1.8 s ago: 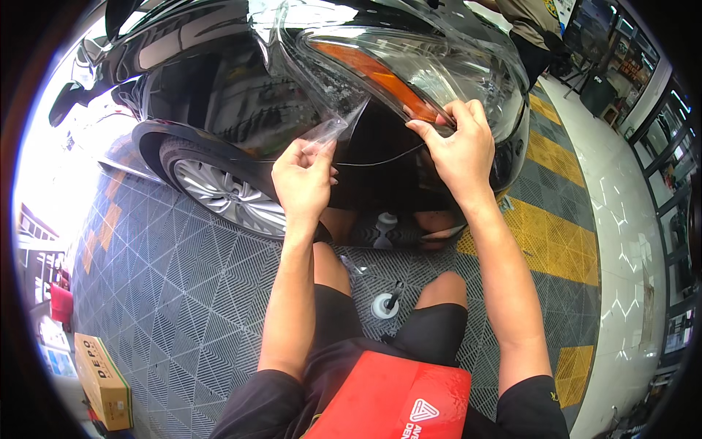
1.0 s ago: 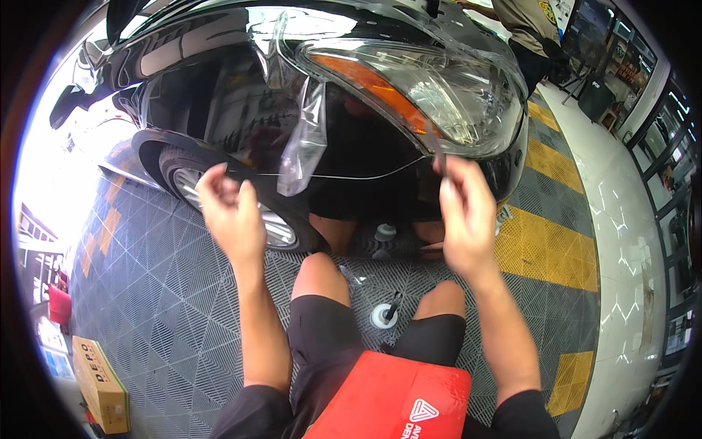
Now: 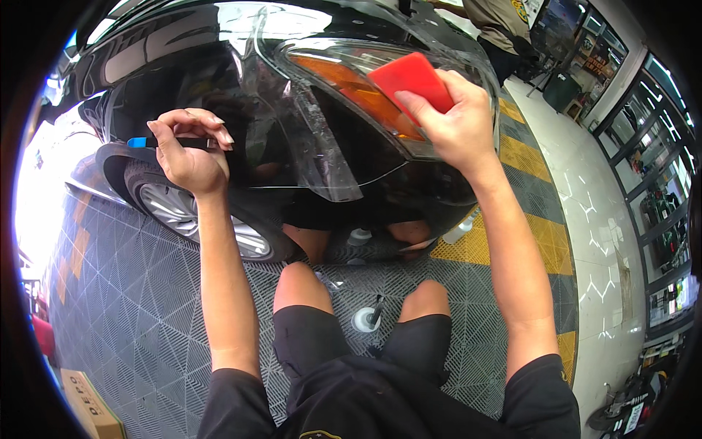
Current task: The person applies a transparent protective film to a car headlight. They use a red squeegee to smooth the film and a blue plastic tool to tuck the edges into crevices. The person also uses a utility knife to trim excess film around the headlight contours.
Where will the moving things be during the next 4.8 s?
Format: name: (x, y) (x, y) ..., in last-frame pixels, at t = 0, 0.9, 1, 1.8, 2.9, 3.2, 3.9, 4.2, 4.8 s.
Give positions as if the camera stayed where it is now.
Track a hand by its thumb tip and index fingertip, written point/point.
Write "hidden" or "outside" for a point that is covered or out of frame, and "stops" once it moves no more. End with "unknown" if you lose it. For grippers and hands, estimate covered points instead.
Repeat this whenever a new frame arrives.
red squeegee: (412, 86) (443, 104) (394, 128) (394, 90) (377, 120) (423, 110) (452, 123) (415, 131) (439, 115)
left hand: (148, 129)/(191, 116) (143, 128)/(182, 114) (143, 128)/(183, 113) (145, 123)/(183, 112) (140, 136)/(177, 121) (147, 129)/(185, 116) (147, 126)/(185, 114) (145, 138)/(180, 124) (144, 132)/(181, 119)
right hand: (405, 98)/(411, 84) (428, 109)/(434, 97) (393, 138)/(399, 127) (397, 103)/(399, 91) (378, 126)/(382, 117) (416, 116)/(415, 99) (437, 124)/(443, 111) (407, 138)/(413, 125) (423, 119)/(427, 101)

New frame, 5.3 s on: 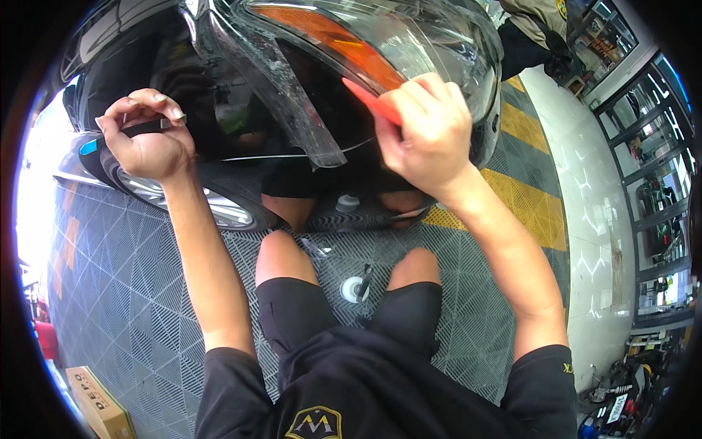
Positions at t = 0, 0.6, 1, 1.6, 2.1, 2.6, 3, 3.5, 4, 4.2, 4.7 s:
red squeegee: (373, 102) (431, 106) (396, 129) (448, 82) (346, 374) (340, 326) stops
slim utility knife with blue tip: (132, 133) (132, 123) (132, 126) (135, 120) (118, 138) (130, 121) (286, 248) (408, 123) (394, 70) (372, 65) (307, 65)
left hand: (98, 127)/(133, 102) (102, 114)/(139, 93) (101, 119)/(139, 94) (104, 113)/(143, 89) (91, 130)/(122, 109) (95, 116)/(136, 90) (301, 254)/(329, 224) (206, 41)/(213, 6) (225, 89)/(259, 46) (220, 84)/(250, 44) (206, 69)/(233, 28)
right hand: (380, 112)/(386, 109) (433, 119)/(433, 106) (415, 143)/(419, 137) (444, 87)/(445, 69) (451, 379)/(451, 378) (389, 243)/(394, 223) (308, 264)/(300, 242) (396, 148)/(392, 124) (386, 105)/(385, 99) (377, 103)/(373, 86) (326, 97)/(317, 65)

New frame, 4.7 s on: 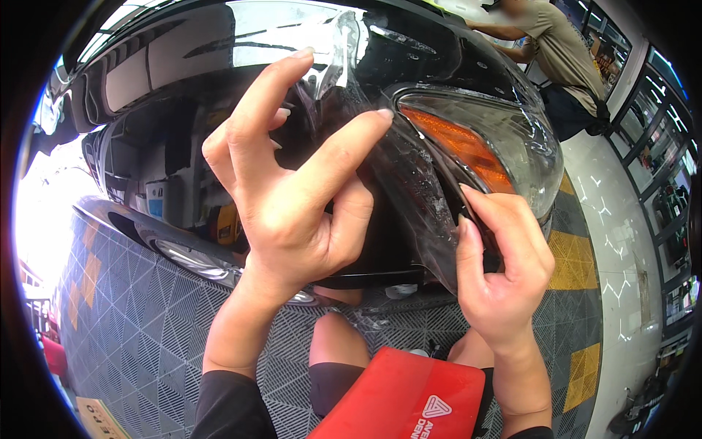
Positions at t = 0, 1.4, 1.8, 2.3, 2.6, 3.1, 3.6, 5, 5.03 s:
slim utility knife with blue tip: (450, 184) (449, 198) (457, 192) (469, 198) (481, 205) (512, 258) (520, 284) (425, 305) (412, 296)
strip of clear film: (415, 181) (415, 181) (415, 181) (415, 181) (415, 181) (414, 205) (376, 241) (288, 126) (288, 126)
left hand: (327, 173)/(374, 124) (313, 166)/(364, 132) (311, 168)/(362, 133) (311, 166)/(359, 133) (317, 170)/(362, 134) (346, 190)/(383, 179) (340, 209)/(353, 203) (461, 328)/(487, 307) (451, 319)/(478, 297)
right hand: (469, 223)/(469, 191) (459, 229)/(461, 197) (477, 229)/(478, 198) (487, 232)/(488, 206) (496, 237)/(495, 214) (504, 288)/(506, 274) (517, 307)/(517, 299) (428, 358)/(419, 332) (436, 356)/(429, 327)

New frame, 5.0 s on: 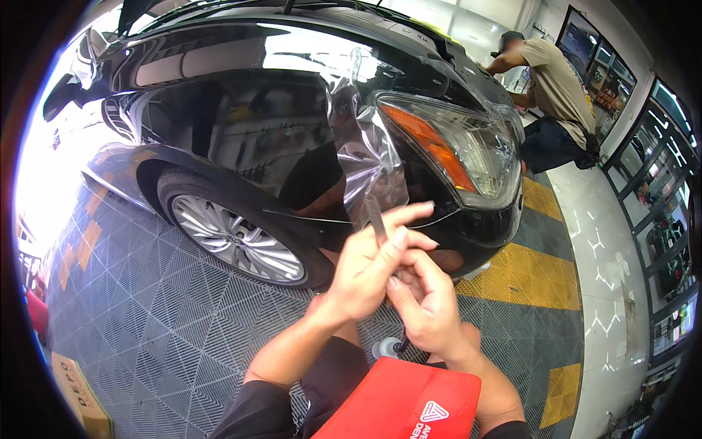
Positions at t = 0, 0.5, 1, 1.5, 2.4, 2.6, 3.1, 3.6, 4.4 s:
red squeegee: (403, 403) (445, 207) (403, 156) (394, 246) (420, 306) stops
slim utility knife with blue tip: (378, 226) (267, 155) (270, 164) (280, 170) (300, 171) (347, 153) (431, 89) (395, 81) (385, 77)
strip of clear film: (367, 162) (367, 162) (367, 162) (367, 162) (367, 162) (367, 162) (326, 100) (319, 99) (318, 97)
left hand: (402, 237)/(427, 235) (279, 134)/(308, 116) (275, 145)/(308, 126) (271, 152)/(320, 135) (302, 162)/(348, 139) (318, 169)/(343, 125) (350, 122)/(335, 95) (344, 121)/(328, 97) (344, 122)/(328, 97)
right hand: (395, 283)/(391, 258) (431, 206)/(437, 184) (395, 147)/(401, 132) (394, 227)/(397, 214) (329, 202)/(315, 182) (379, 185)/(358, 159) (458, 56)/(436, 46) (432, 61)/(409, 55) (425, 58)/(402, 55)

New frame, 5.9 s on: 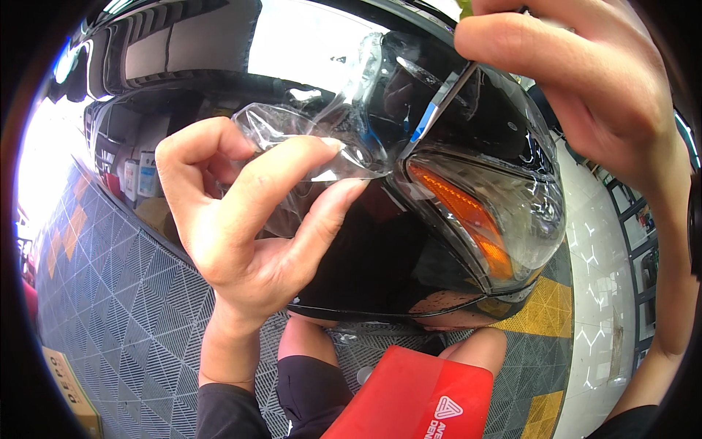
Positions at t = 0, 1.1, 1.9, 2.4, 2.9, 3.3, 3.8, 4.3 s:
slim utility knife with blue tip: (441, 104) (479, 138) (500, 166) (502, 174) (522, 174) (532, 178) (539, 181) (589, 192)
strip of clear film: (307, 132) (313, 140) (320, 144) (320, 144) (310, 140) (303, 139) (299, 139) (315, 161)
left hand: (339, 190)/(310, 149) (328, 187)/(295, 150) (324, 190)/(292, 154) (324, 194)/(291, 156) (312, 185)/(282, 147) (309, 187)/(275, 148) (309, 188)/(272, 146) (343, 203)/(315, 136)
right hand: (523, 91)/(490, 76) (558, 146)/(534, 128) (554, 183)/(540, 164) (559, 197)/(546, 177) (567, 196)/(561, 176) (571, 198)/(565, 179) (573, 198)/(567, 181) (590, 204)/(589, 184)

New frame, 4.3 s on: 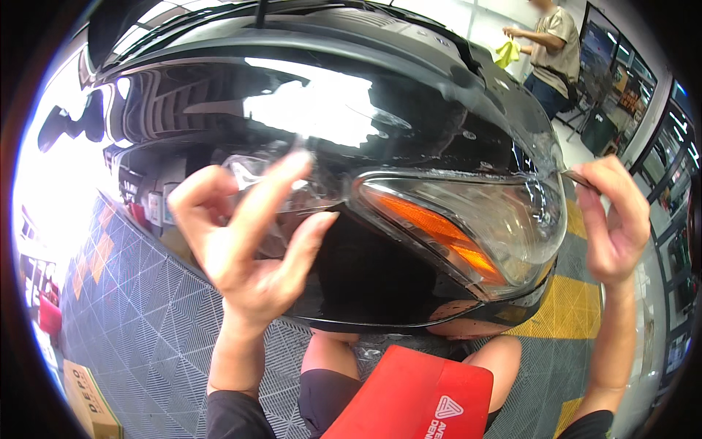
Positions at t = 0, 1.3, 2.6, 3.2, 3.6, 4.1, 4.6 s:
slim utility knife with blue tip: (578, 179) (558, 310) (561, 339) (518, 270) (597, 226) (597, 229) (516, 121)
strip of clear film: (283, 189) (279, 177) (198, 63) hidden hidden hidden hidden
left hand: (324, 220)/(287, 167) (387, 94)/(412, 83) outside (266, 281)/(274, 256) (198, 43)/(226, 23) (250, 66)/(248, 58) (629, 254)/(613, 233)
right hand: (583, 192)/(575, 170) (550, 327)/(553, 311) (554, 348)/(555, 336) (510, 311)/(518, 267) (593, 252)/(591, 219) (607, 250)/(590, 227) (532, 131)/(523, 118)

